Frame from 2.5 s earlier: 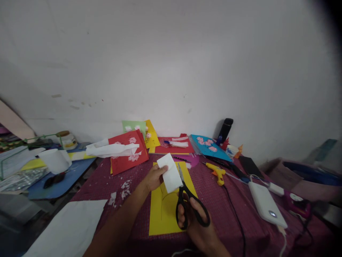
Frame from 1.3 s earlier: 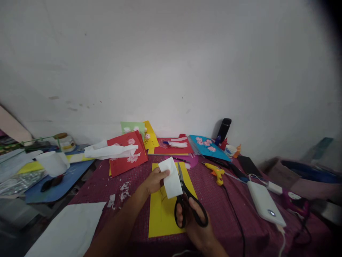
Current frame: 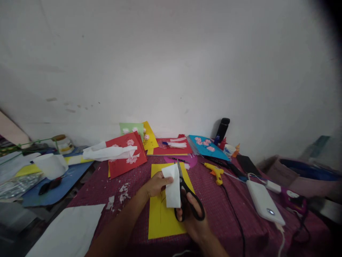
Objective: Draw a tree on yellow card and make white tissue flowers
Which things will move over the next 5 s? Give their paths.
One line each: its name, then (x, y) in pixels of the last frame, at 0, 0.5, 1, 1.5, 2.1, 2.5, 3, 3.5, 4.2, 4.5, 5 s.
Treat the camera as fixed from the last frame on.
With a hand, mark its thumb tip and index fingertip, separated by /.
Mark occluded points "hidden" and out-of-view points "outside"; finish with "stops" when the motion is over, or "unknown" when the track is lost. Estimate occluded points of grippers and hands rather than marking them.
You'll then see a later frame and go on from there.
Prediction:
black-handled scissors: (184, 191) (187, 190) (197, 179) (201, 180) stops
folded white tissue piece: (173, 186) (173, 185) (168, 173) (165, 165) (168, 166) (169, 167) (170, 169) (170, 171) (164, 166) (160, 169) (160, 171)
left hand: (173, 180)/(177, 177) (173, 179)/(176, 175) (167, 169)/(168, 167) (161, 163)/(162, 161) (160, 163)/(160, 163) (161, 166)/(161, 165) (159, 170)/(159, 167) (159, 169)/(159, 168) (162, 164)/(166, 164) (160, 162)/(164, 161) (156, 161)/(159, 160)
right hand: (187, 193)/(180, 192) (189, 193)/(184, 195) (206, 188)/(204, 183) (174, 174)/(175, 168) (174, 169)/(173, 167) (177, 167)/(176, 167) (181, 170)/(178, 167) (184, 172)/(178, 171) (178, 173)/(171, 169) (173, 178)/(165, 174) (170, 182)/(163, 179)

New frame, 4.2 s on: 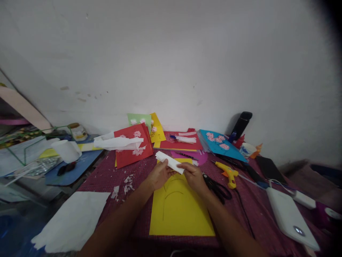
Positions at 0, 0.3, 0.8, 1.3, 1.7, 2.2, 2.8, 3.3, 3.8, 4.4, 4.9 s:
black-handled scissors: (213, 185) (213, 185) (213, 185) (213, 185) (213, 185) (213, 185) (213, 185) (213, 185) (210, 186) (217, 177) (189, 202)
folded white tissue piece: (170, 162) (166, 164) (165, 167) (164, 168) (170, 174) (170, 177) (175, 168) (174, 167) (171, 164) (169, 163) (167, 163)
left hand: (167, 160)/(172, 160) (165, 158)/(170, 157) (162, 156)/(165, 155) (162, 156)/(164, 154) (171, 162)/(175, 160) (168, 160)/(171, 158) (175, 165)/(177, 166) (173, 163)/(173, 166) (168, 161)/(169, 161) (167, 161)/(168, 161) (165, 161)/(166, 161)
right hand: (185, 171)/(177, 166) (179, 175)/(171, 170) (176, 179)/(168, 176) (173, 175)/(174, 176) (172, 173)/(172, 178) (170, 174)/(171, 180) (177, 169)/(176, 174) (181, 176)/(179, 175) (218, 194)/(216, 189) (221, 183)/(214, 179) (191, 215)/(188, 196)

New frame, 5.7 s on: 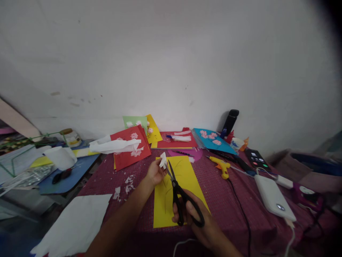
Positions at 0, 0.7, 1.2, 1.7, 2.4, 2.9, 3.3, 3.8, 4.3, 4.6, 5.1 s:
black-handled scissors: (178, 191) (179, 192) (178, 191) (179, 191) (197, 185) (210, 191) stops
folded white tissue piece: (163, 161) (164, 161) (164, 161) (164, 160) (164, 161) (169, 164) (170, 164) (174, 162) (175, 161) (173, 163) (172, 166)
left hand: (163, 159)/(165, 159) (163, 159)/(165, 158) (163, 159)/(165, 159) (163, 159)/(166, 159) (163, 158)/(164, 158) (166, 160)/(168, 160) (165, 158)/(170, 161) (172, 162)/(172, 162) (173, 165)/(173, 163) (172, 162)/(173, 163) (168, 160)/(169, 162)
right hand: (186, 201)/(178, 191) (185, 202)/(178, 193) (184, 201)/(177, 193) (185, 198)/(178, 193) (203, 197)/(201, 185) (180, 178)/(178, 162) (176, 171)/(173, 165) (180, 168)/(179, 165) (181, 169)/(180, 166) (183, 171)/(179, 166) (185, 177)/(177, 170)

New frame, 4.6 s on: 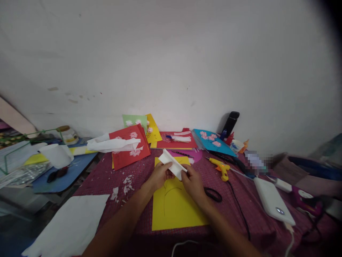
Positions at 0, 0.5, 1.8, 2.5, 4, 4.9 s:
black-handled scissors: (211, 193) (211, 193) (211, 193) (211, 193) (206, 182) (180, 196)
folded white tissue piece: (173, 163) (172, 167) (169, 164) (170, 164) (162, 163) (161, 161)
left hand: (172, 163)/(173, 164) (167, 160)/(169, 163) (171, 162)/(171, 162) (173, 162)/(173, 165) (163, 158)/(165, 162) (161, 158)/(165, 161)
right hand: (183, 173)/(179, 167) (185, 179)/(177, 171) (180, 171)/(177, 172) (175, 172)/(175, 173) (211, 189)/(204, 181) (186, 211)/(179, 198)

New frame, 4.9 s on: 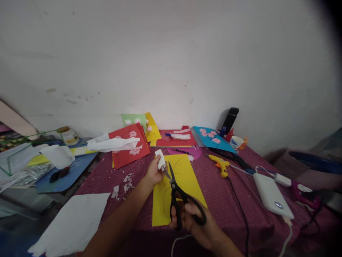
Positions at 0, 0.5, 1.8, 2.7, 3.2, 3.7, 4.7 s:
black-handled scissors: (178, 193) (176, 187) (176, 181) (176, 183) (179, 182) (182, 181) (184, 183)
folded white tissue piece: (160, 159) hidden (163, 158) (163, 158) (166, 157) (170, 158) (172, 161)
right hand: (184, 207)/(177, 195) (180, 196)/(176, 191) (179, 187)/(175, 185) (177, 190)/(175, 192) (184, 187)/(177, 185) (187, 184)/(180, 182) (186, 188)/(183, 193)

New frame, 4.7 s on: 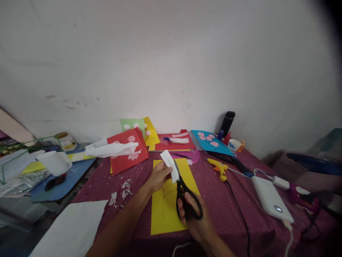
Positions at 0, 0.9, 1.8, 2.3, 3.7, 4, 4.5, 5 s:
left hand: (173, 168)/(173, 163) (174, 170)/(174, 165) (171, 165)/(173, 165) (169, 164)/(171, 163) (170, 166)/(169, 164) (167, 164)/(165, 161) (170, 166)/(169, 162) (170, 166)/(169, 162)

